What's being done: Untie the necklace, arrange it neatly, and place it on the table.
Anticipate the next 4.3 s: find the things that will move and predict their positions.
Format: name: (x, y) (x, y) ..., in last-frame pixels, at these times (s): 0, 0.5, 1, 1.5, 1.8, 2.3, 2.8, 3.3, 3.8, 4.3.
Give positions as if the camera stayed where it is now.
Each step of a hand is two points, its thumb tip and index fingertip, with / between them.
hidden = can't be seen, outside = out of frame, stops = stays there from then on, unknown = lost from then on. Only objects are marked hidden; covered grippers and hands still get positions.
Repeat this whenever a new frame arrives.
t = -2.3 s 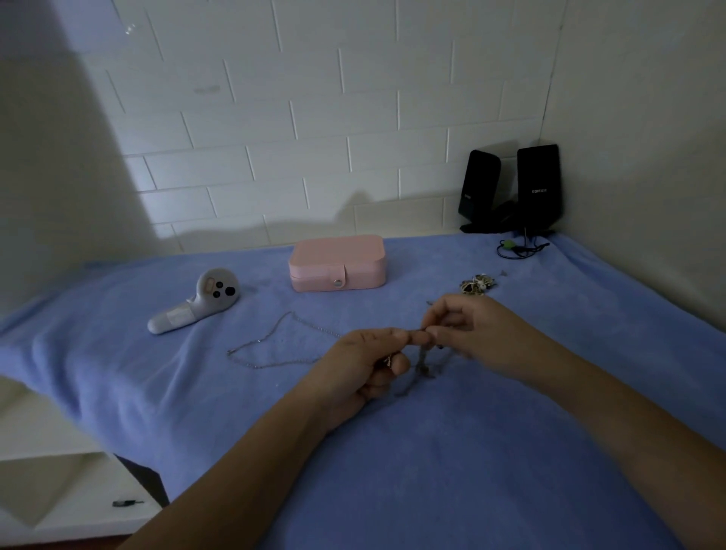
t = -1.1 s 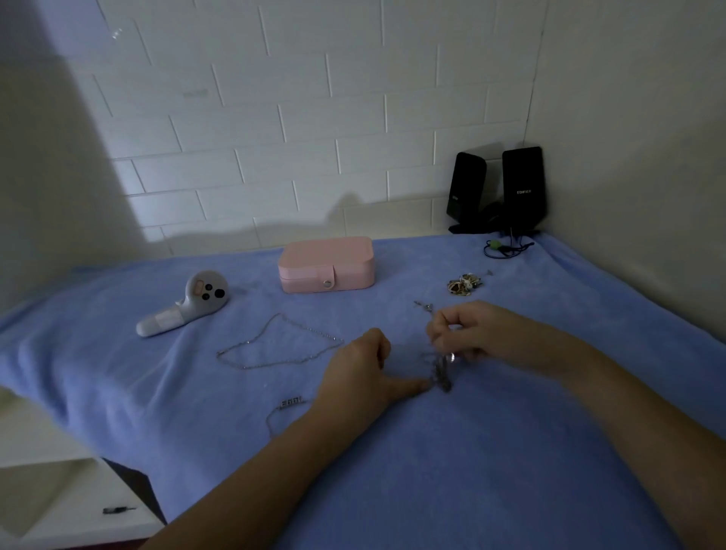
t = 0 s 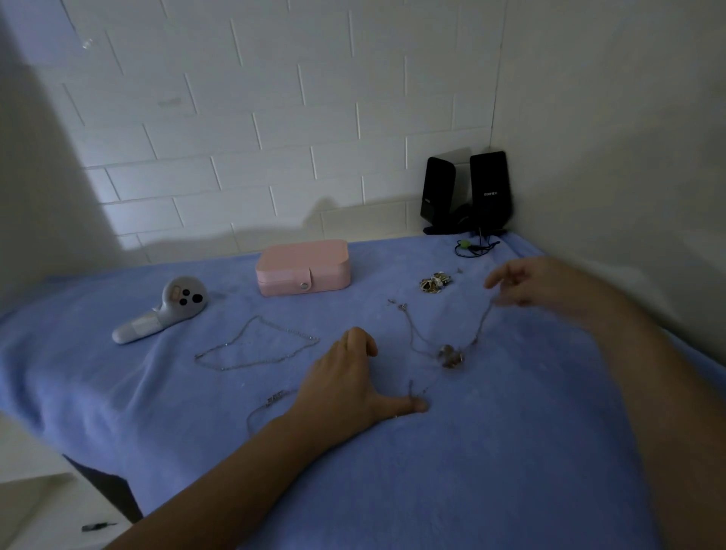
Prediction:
silver nameplate necklace: (276, 398) (292, 394) (305, 389) (306, 390) (310, 389) stops
necklace with dark pendant: (450, 356) (443, 360) (446, 360) (439, 359) (431, 348) (435, 352) (445, 354) (453, 348) (453, 356) (452, 360)
thin necklace with round pendant: (450, 356) (443, 360) (446, 360) (439, 356) (433, 343) (435, 350) (445, 354) (452, 341) (453, 356) (452, 360)
left hand: (427, 407)/(375, 355) (429, 413)/(423, 360) (436, 420)/(424, 345) (431, 415)/(422, 350) (434, 421)/(404, 348) (430, 420)/(392, 356) (428, 422)/(386, 350) (433, 422)/(388, 347) (428, 421)/(386, 340) (431, 424)/(383, 337)
right hand: (496, 306)/(488, 296) (441, 391)/(459, 377) (444, 350)/(450, 350) (439, 314)/(444, 311) (445, 308)/(443, 297) (444, 334)/(435, 329) (501, 315)/(515, 323) (506, 242)/(496, 258) (424, 353)/(435, 344) (433, 356)/(445, 360)

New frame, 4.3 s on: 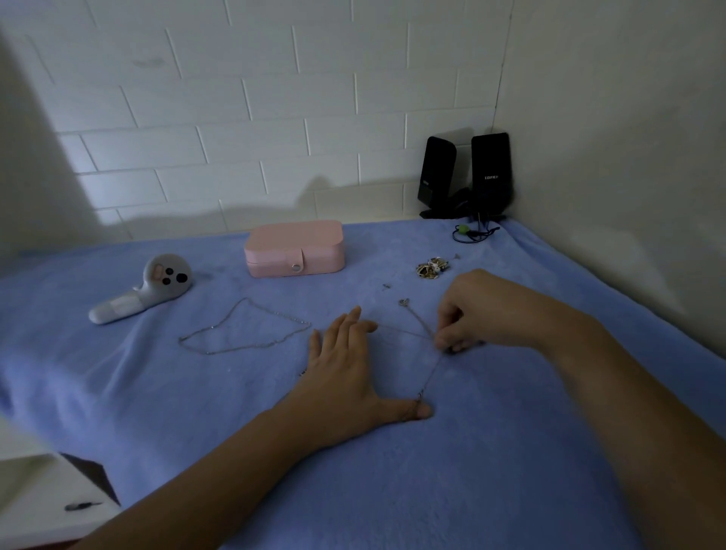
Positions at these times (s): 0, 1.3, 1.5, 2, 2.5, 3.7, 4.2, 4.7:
silver nameplate necklace: (302, 373) (300, 374) (299, 373) (298, 373) (298, 374) (382, 371) (333, 408) (271, 374)
necklace with dark pendant: (449, 348) (442, 346) (438, 344) (444, 345) (428, 328) (453, 318) (437, 333) (423, 306)
thin necklace with round pendant: (449, 348) (442, 346) (438, 344) (444, 346) (426, 334) (425, 323) (407, 346) (416, 358)
left hand: (427, 414)/(378, 322) (425, 412)/(379, 329) (425, 412)/(372, 321) (424, 407)/(377, 327) (423, 408)/(378, 327) (375, 429)/(351, 324) (273, 471)/(304, 366) (412, 401)/(385, 324)
right hand: (430, 344)/(442, 347) (429, 337)/(429, 339) (433, 332)/(425, 330) (440, 325)/(454, 330) (434, 269)/(434, 286) (599, 212)/(606, 191) (498, 288)/(496, 284) (462, 265)/(475, 275)

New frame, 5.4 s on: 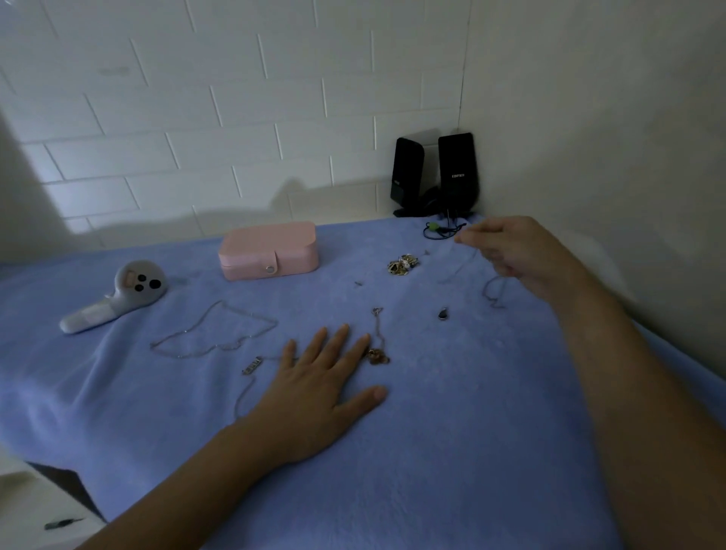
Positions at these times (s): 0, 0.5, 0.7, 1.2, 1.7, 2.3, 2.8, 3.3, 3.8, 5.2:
silver nameplate necklace: (252, 366) (320, 400) (320, 400) (320, 400) (253, 363) (260, 363) (275, 366) (267, 370) (260, 372) (252, 378)
necklace with dark pendant: (451, 289) (485, 292) (461, 265) (446, 283) (434, 287) stops
thin necklace with round pendant: (378, 355) (378, 355) (378, 355) (378, 355) (374, 340) (407, 316) (439, 343) (454, 346) (434, 324) (404, 308)
left hand: (380, 394)/(367, 326) (450, 304)/(458, 306) (420, 273)/(436, 293) (391, 284)/(384, 294) (366, 332)/(346, 297) (376, 345)/(370, 308) (378, 357)/(376, 359) (336, 323)/(331, 332) (338, 343)/(322, 358) (346, 376)/(329, 316)
right hand: (461, 236)/(458, 244) (432, 255)/(430, 258) (456, 243)/(449, 246) (470, 265)/(469, 272) (365, 317)/(371, 326) (431, 214)/(433, 226) (469, 301)/(486, 310) (431, 339)/(440, 337) (497, 195)/(495, 203) (434, 282)/(446, 296)

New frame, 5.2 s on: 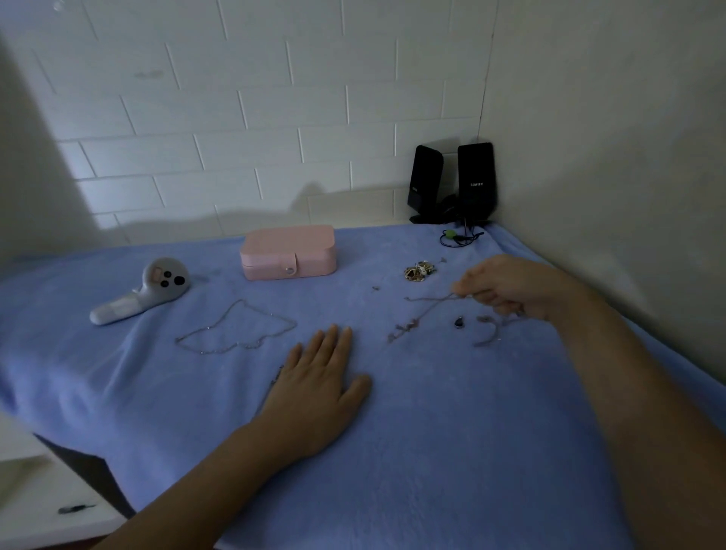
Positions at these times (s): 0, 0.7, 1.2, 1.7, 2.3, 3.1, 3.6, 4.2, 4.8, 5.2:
silver nameplate necklace: (277, 376) (271, 383) (272, 384) (271, 385) (285, 382) (321, 424) (341, 370) (346, 380) (343, 379) (339, 380)
thin necklace with round pendant: (425, 315) (411, 337) (434, 311) (427, 344) (418, 335) (416, 329) (432, 281) (431, 281) (408, 302) (385, 314)
left hand: (365, 379)/(348, 319) (364, 389)/(349, 321) (365, 390)/(352, 320) (364, 400)/(355, 326) (361, 428)/(398, 360) (345, 407)/(380, 386) (352, 360)/(350, 353) (391, 255)/(397, 266) (373, 259)/(386, 266) (361, 241)/(378, 249)
right hand: (452, 290)/(464, 304) (401, 320)/(404, 327) (480, 231)/(497, 242) (410, 332)/(404, 321) (430, 342)/(434, 342) (466, 234)/(458, 256) (463, 241)/(440, 238) (451, 263)/(437, 267) (419, 284)/(408, 295) (396, 327)/(381, 325)

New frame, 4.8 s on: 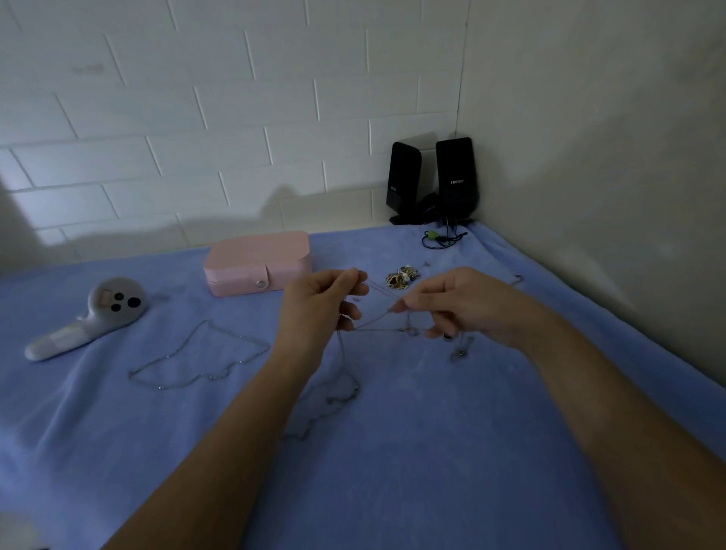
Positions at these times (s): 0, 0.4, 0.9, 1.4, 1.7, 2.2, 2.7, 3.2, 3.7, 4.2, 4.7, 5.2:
silver nameplate necklace: (323, 408) (319, 411) (312, 406) (308, 408) (307, 409) (323, 389) (374, 362) (374, 360) (392, 364) (374, 407) (316, 385) (287, 373)
thin necklace with round pendant: (391, 315) (367, 331) (362, 302) (363, 328) (370, 321) (369, 312) (369, 284) (357, 313) (358, 313) (371, 312) (374, 318) (381, 325)
left hand: (351, 271)/(366, 278) (336, 252)/(355, 260) (326, 256)/(340, 269) (348, 252)/(365, 265) (348, 258)/(356, 284) (315, 244)/(320, 269) (287, 260)/(292, 262) (300, 291)/(288, 278) (385, 397)/(373, 393) (360, 417)/(359, 434) (272, 425)/(280, 440) (183, 374)/(176, 398)
right hand: (403, 297)/(391, 309) (380, 347)/(363, 345) (411, 268)/(405, 275) (401, 324)/(387, 307) (395, 282)/(402, 301) (407, 285)/(398, 285) (450, 253)/(440, 277) (415, 281)/(414, 275) (391, 322)/(391, 322) (398, 288)/(399, 293) (412, 283)/(407, 286) (430, 249)/(436, 259)

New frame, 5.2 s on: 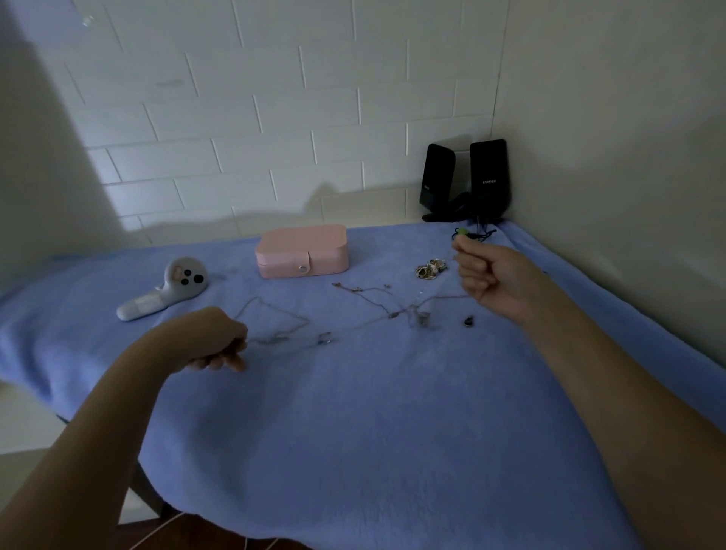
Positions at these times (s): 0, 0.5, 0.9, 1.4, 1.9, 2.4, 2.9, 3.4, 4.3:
silver nameplate necklace: (326, 338) (333, 339) (333, 339) (333, 339) (333, 339) (358, 335) (400, 338) stops
thin necklace with round pendant: (408, 306) (409, 313) (400, 289) (399, 284) (384, 272) (385, 277) (355, 293) (352, 263) (344, 309)
left hand: (240, 336)/(235, 354) (412, 299)/(413, 285) (352, 254)/(333, 271) (353, 249)/(363, 254) (339, 200)/(359, 186) (319, 226)/(342, 214) (294, 238)/(323, 215) (343, 169)/(379, 154) (468, 236)/(441, 253)
right hand: (456, 240)/(460, 248) (442, 244)/(419, 255) (465, 253)/(456, 257) (487, 227)/(486, 263) (456, 255)/(453, 287) (474, 274)/(462, 294) (523, 304)/(532, 304) (503, 301)/(510, 310) (487, 211)/(473, 219)

